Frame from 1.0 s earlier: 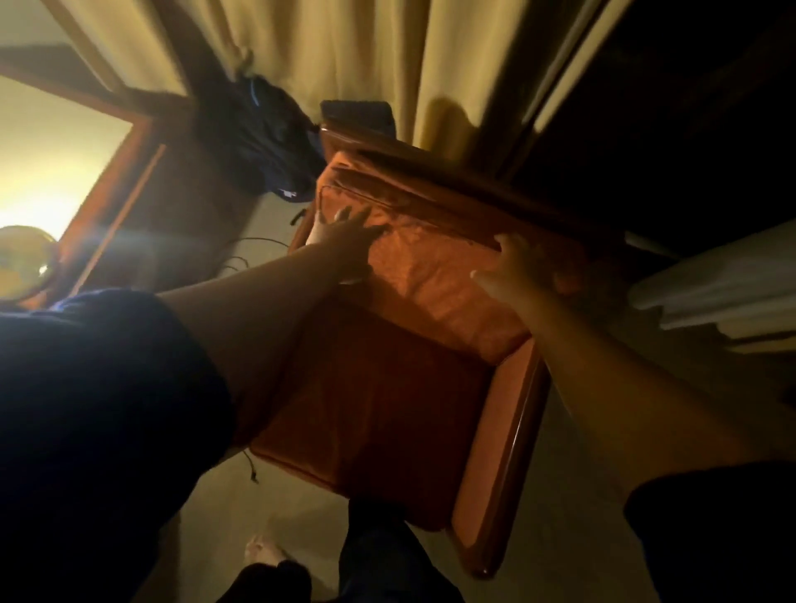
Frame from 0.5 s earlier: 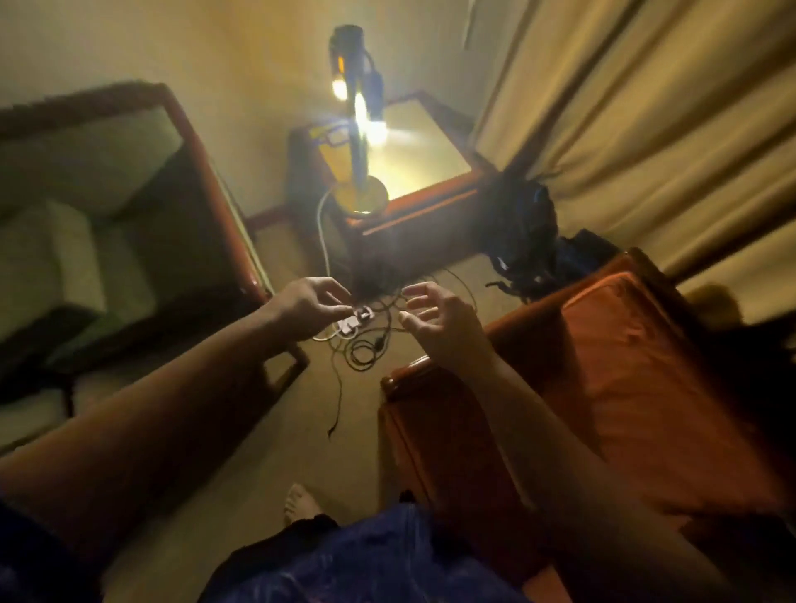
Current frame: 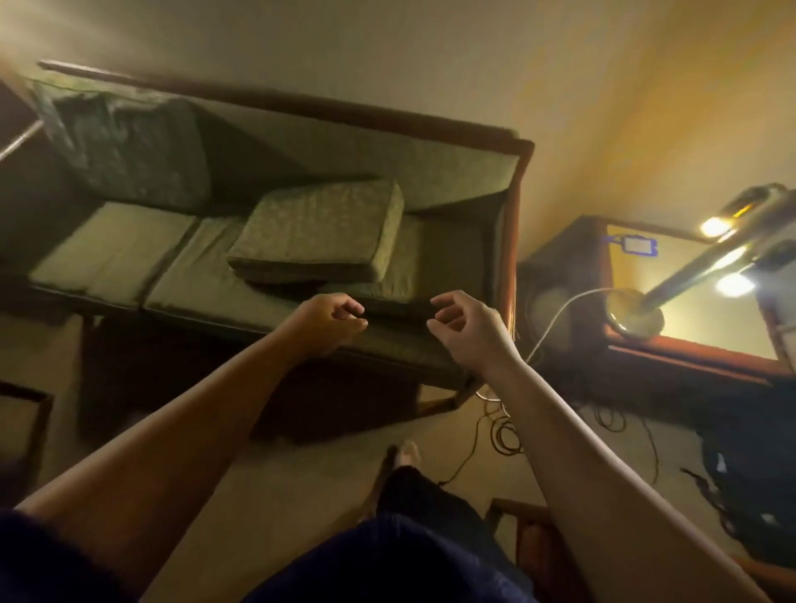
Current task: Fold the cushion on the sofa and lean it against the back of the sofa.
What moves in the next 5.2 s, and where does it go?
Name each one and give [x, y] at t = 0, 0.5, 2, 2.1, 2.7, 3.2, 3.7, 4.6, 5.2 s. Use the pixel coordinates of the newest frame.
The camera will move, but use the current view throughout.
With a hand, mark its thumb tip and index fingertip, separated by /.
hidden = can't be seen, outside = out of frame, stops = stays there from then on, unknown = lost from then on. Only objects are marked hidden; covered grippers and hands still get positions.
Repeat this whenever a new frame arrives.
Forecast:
green patterned back cushion: [320, 231] [320, 231] [306, 253] [298, 238] [286, 182] [278, 184] stops
green patterned back cushion: [429, 267] [429, 267] [429, 267] [429, 267] [429, 267] [429, 267] [429, 267] [401, 263] [398, 266]
left hand: [367, 324]/[364, 315] [279, 234]/[280, 233] [272, 175]/[271, 172] [260, 158]/[257, 155] [234, 134]/[232, 114] [255, 165]/[250, 134] [353, 272]/[358, 257] [396, 229]/[391, 218] [401, 231]/[386, 230]
right hand: [430, 321]/[432, 303] [343, 247]/[344, 240] [282, 164]/[308, 165] [268, 147]/[292, 151] [281, 144]/[277, 133] [300, 174]/[306, 157] [415, 303]/[428, 279] [420, 234]/[437, 223] [409, 242]/[425, 242]

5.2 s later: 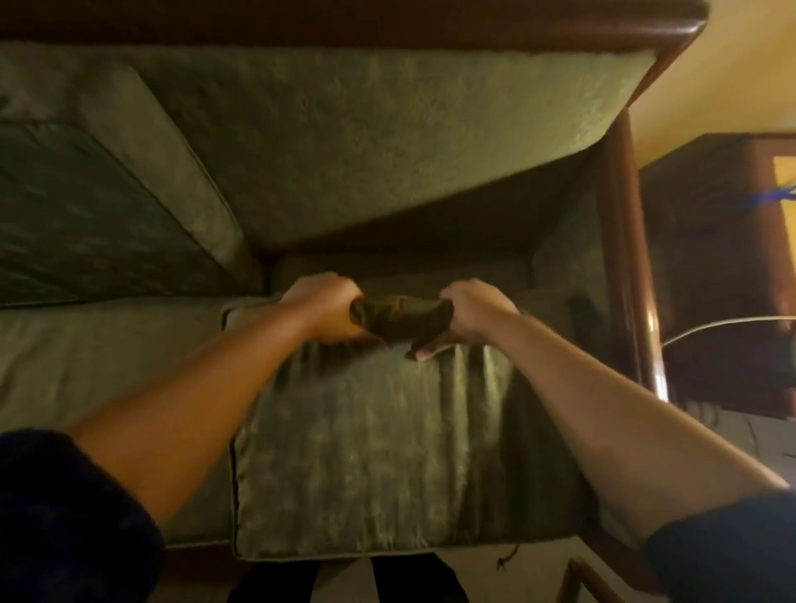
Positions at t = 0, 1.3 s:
green patterned back cushion: [404, 425] [400, 180]
left hand: [392, 342]/[353, 328] [319, 191]/[259, 73]
right hand: [416, 361]/[444, 330] [482, 169]/[487, 86]

